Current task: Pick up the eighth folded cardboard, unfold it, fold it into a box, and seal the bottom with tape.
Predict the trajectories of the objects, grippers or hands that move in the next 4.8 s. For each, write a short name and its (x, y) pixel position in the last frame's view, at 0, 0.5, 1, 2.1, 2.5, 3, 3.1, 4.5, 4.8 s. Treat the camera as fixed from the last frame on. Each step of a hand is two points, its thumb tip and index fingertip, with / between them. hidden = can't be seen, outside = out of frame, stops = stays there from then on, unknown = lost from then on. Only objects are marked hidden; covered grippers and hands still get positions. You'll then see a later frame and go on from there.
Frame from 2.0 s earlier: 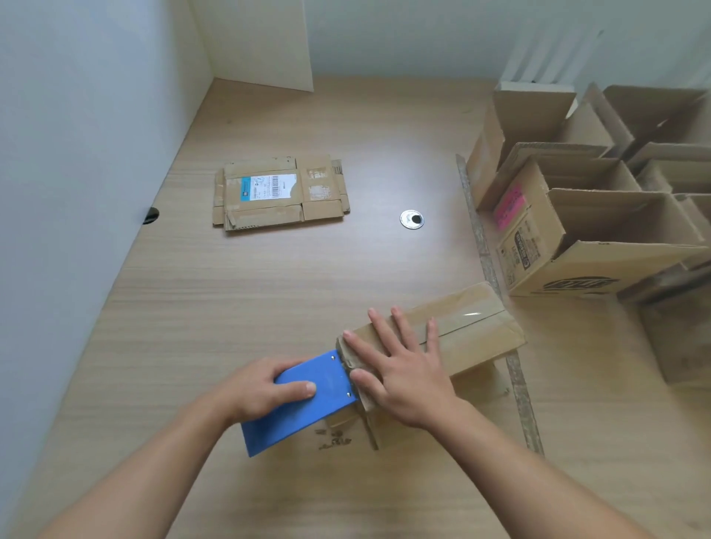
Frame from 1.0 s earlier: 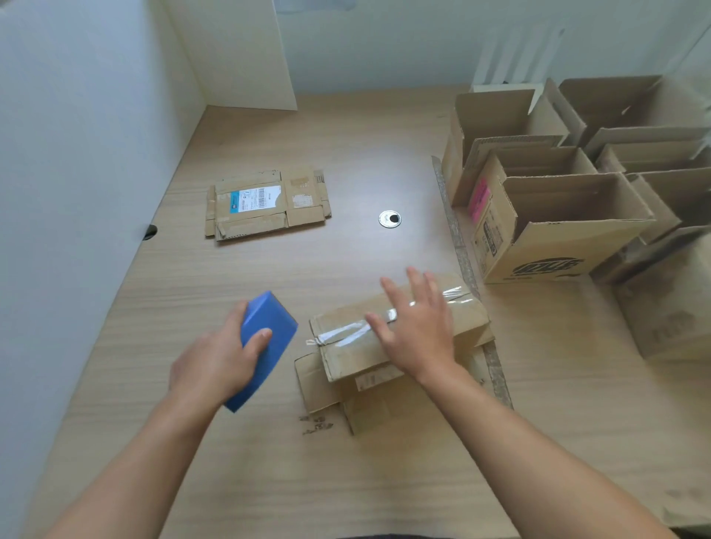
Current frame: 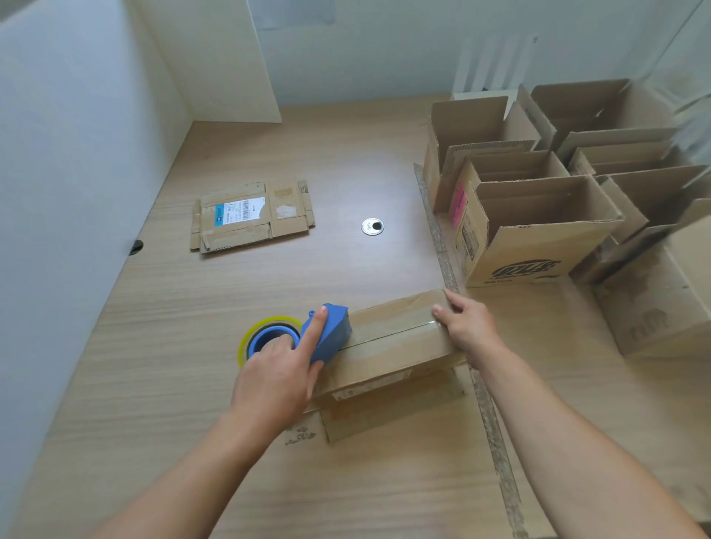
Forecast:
brown cardboard box with Align print: (387, 353) (375, 356) (368, 354) (361, 355) (358, 355) (354, 355) (354, 355) (313, 318) (297, 318)
blue tape dispenser with yellowish roll: (295, 341) (266, 368) (266, 377) (264, 356) (241, 356) (260, 357) (247, 361) (207, 372) (224, 376)
left hand: (320, 354)/(311, 304) (267, 364)/(232, 327) (265, 362)/(252, 341) (295, 369)/(288, 313) (274, 356)/(257, 305) (288, 364)/(278, 312) (277, 365)/(265, 314) (223, 385)/(205, 329) (233, 409)/(250, 358)
right hand: (433, 307)/(442, 291) (445, 301)/(439, 293) (430, 305)/(439, 292) (421, 309)/(431, 299) (422, 312)/(433, 302) (418, 311)/(427, 303) (418, 312)/(427, 303) (336, 364)/(313, 340) (316, 358)/(305, 322)

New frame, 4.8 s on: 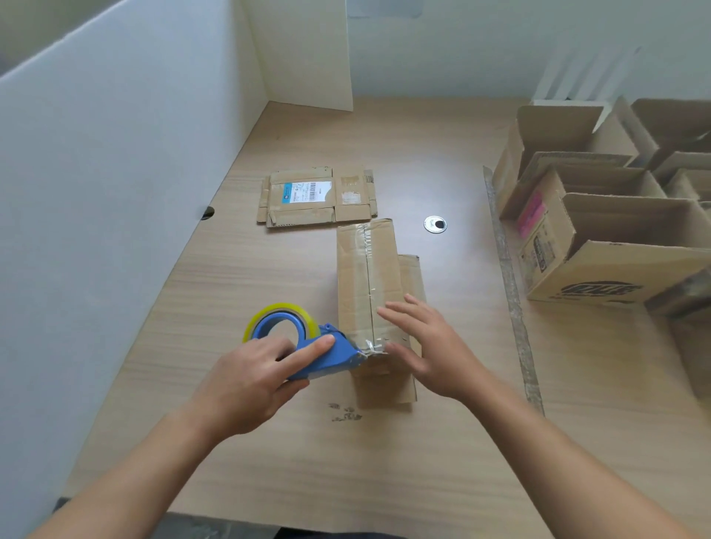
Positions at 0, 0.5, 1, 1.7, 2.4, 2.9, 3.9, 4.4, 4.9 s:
brown cardboard box with Align print: (372, 300) (377, 299) (377, 299) (383, 302) (386, 299) (380, 295) (376, 288) (380, 290) (398, 304)
blue tape dispenser with yellowish roll: (302, 343) (327, 362) (290, 365) (312, 359) (311, 358) (315, 361) (321, 345) (309, 353) (299, 329)
left hand: (306, 376)/(328, 331) (318, 389)/(345, 334) (314, 350)/(327, 331) (339, 342)/(351, 338) (340, 341)/(352, 334) (343, 343)/(357, 328) (329, 334)/(326, 304) (320, 338)/(310, 305) (306, 309)/(299, 279)
right hand: (385, 342)/(377, 306) (381, 343)/(379, 349) (423, 326)/(433, 351) (419, 341)/(416, 358) (412, 354)/(415, 363) (385, 357)/(365, 319) (369, 353)/(364, 319) (357, 354)/(360, 304) (402, 357)/(387, 301)

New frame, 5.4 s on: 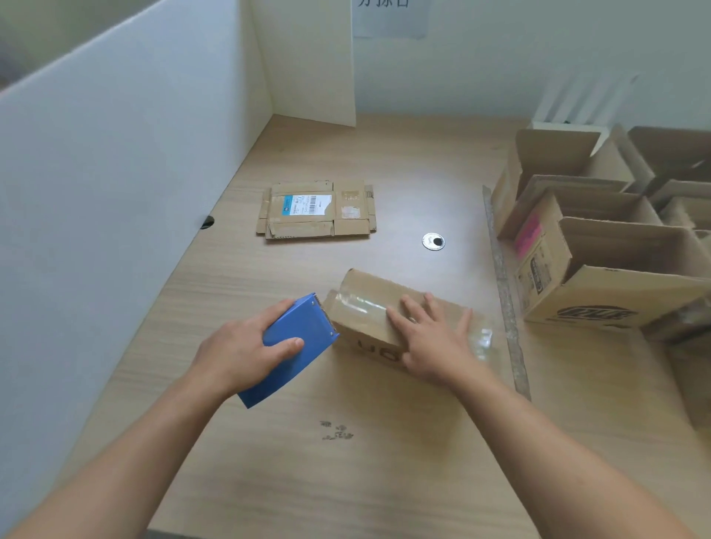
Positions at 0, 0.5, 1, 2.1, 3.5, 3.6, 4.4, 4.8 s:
brown cardboard box with Align print: (409, 328) (415, 331) (384, 327) (392, 325) (381, 326) (382, 325) (376, 315) (374, 313)
blue tape dispenser with yellowish roll: (287, 349) (274, 356) (285, 364) (335, 369) (302, 371) (302, 372) (308, 374) (291, 376)
left hand: (294, 335)/(288, 294) (281, 342)/(273, 300) (292, 359)/(292, 310) (331, 395)/(352, 341) (331, 363)/(335, 350) (331, 363)/(337, 350) (335, 361)/(345, 344) (312, 365)/(324, 335)
right hand: (409, 349)/(388, 304) (338, 351)/(378, 310) (362, 390)/(347, 337) (381, 347)/(382, 355) (417, 376)/(424, 395) (420, 376)/(419, 407) (378, 370)/(369, 329) (381, 372)/(375, 335)

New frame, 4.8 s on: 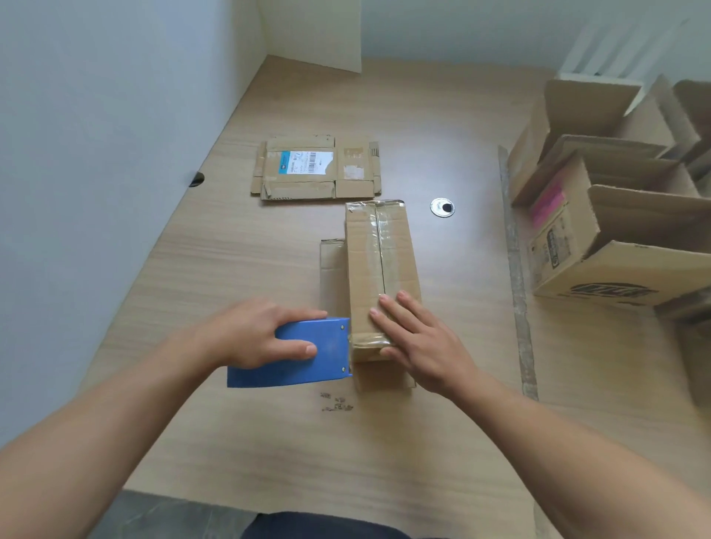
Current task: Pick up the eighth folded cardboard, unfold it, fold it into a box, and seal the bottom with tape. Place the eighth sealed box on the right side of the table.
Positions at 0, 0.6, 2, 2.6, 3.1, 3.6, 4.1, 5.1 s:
brown cardboard box with Align print: (379, 286) (381, 284) (406, 339) (411, 359) (410, 335) (412, 332) (435, 337) (443, 323)
blue tape dispenser with yellowish roll: (290, 353) (307, 338) (279, 362) stops
left hand: (312, 342)/(325, 309) (330, 326)/(328, 294) (353, 352)/(339, 325) (337, 314)/(348, 317) (326, 337)/(324, 322) (333, 333)/(326, 313) (364, 328)/(356, 288) (371, 288)/(370, 253)
right hand: (384, 348)/(379, 310) (374, 346)/(372, 307) (458, 277)/(470, 271) (487, 322)/(479, 319) (484, 330)/(502, 307) (497, 333)/(505, 313) (520, 315)/(509, 305) (528, 311)/(508, 319)

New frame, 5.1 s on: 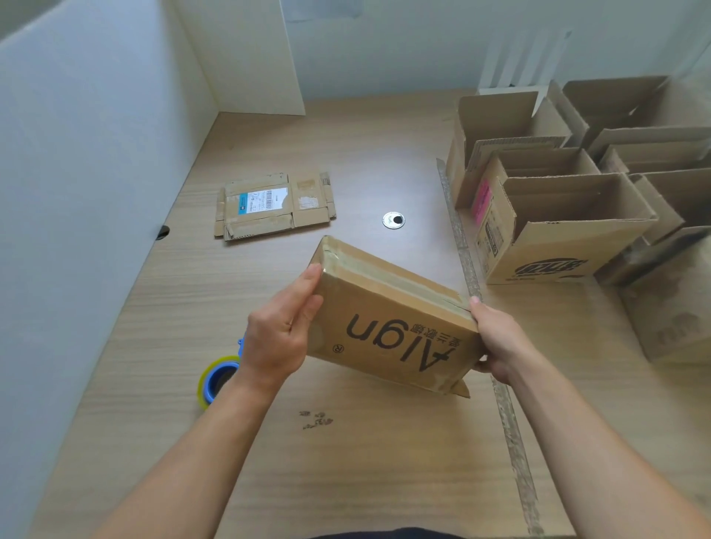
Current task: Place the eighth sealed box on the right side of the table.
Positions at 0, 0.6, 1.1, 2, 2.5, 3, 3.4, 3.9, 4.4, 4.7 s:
brown cardboard box with Align print: (391, 319) (371, 302) (378, 303) (380, 273) (382, 322) (374, 333) (377, 333) (383, 340) (375, 339) (377, 322)
left hand: (313, 296)/(308, 265) (304, 294)/(286, 267) (288, 279)/(294, 267) (311, 299)/(301, 261) (322, 350)/(319, 331) (312, 341)/(302, 307) (320, 369)/(305, 315) (325, 359)/(311, 321) (324, 363)/(316, 350) (322, 337)/(319, 335)
right hand: (470, 296)/(455, 307) (443, 289)/(450, 268) (468, 271)/(462, 266) (467, 275)/(472, 259) (478, 303)/(473, 303) (443, 302)/(442, 290) (451, 276)/(450, 291) (460, 279)/(452, 292) (450, 371)/(448, 339) (448, 376)/(476, 306)

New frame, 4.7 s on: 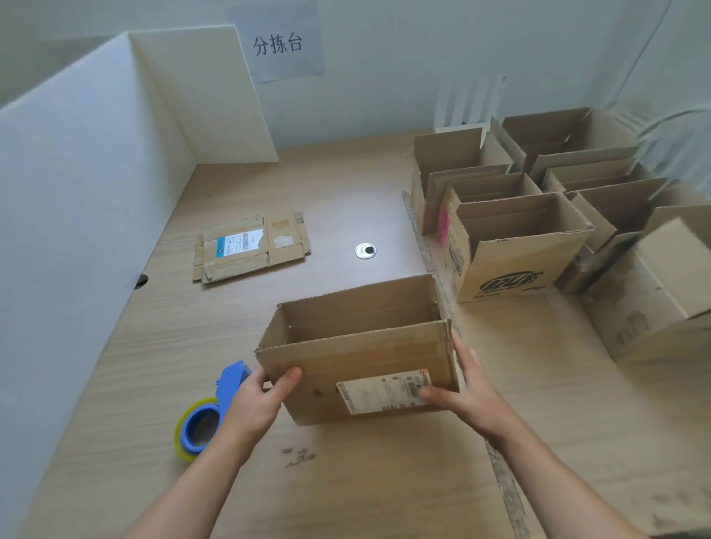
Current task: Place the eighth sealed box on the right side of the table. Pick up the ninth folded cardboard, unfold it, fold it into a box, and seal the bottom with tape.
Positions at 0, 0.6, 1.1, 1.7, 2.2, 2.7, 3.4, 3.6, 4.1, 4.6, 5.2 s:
brown cardboard box with Align print: (359, 351) (462, 341) (489, 322) (460, 313) (466, 308) (500, 303) (545, 325) stops
folded cardboard with blue and white label: (252, 247) (252, 247) (252, 247) (252, 247) (252, 247) (252, 247) (252, 247) (252, 247) (248, 245) (264, 263) (316, 295)
left hand: (296, 367)/(294, 367) (370, 372)/(359, 347) (455, 345)/(442, 319) (491, 341)/(477, 322) (492, 349)/(482, 328) (433, 305)/(425, 292) (232, 272)/(230, 262) (216, 265)/(216, 259) (219, 264)/(211, 258) (229, 259)/(216, 257) (252, 312)/(244, 288)
right hand: (416, 393)/(440, 323) (536, 416)/(589, 379) (607, 362)/(647, 328) (588, 320)/(601, 303) (623, 321)/(624, 318) (516, 286)/(511, 279) (283, 254)/(294, 250) (273, 253)/(287, 254) (277, 233)/(292, 225) (273, 239)/(311, 243) (366, 280)/(365, 284)

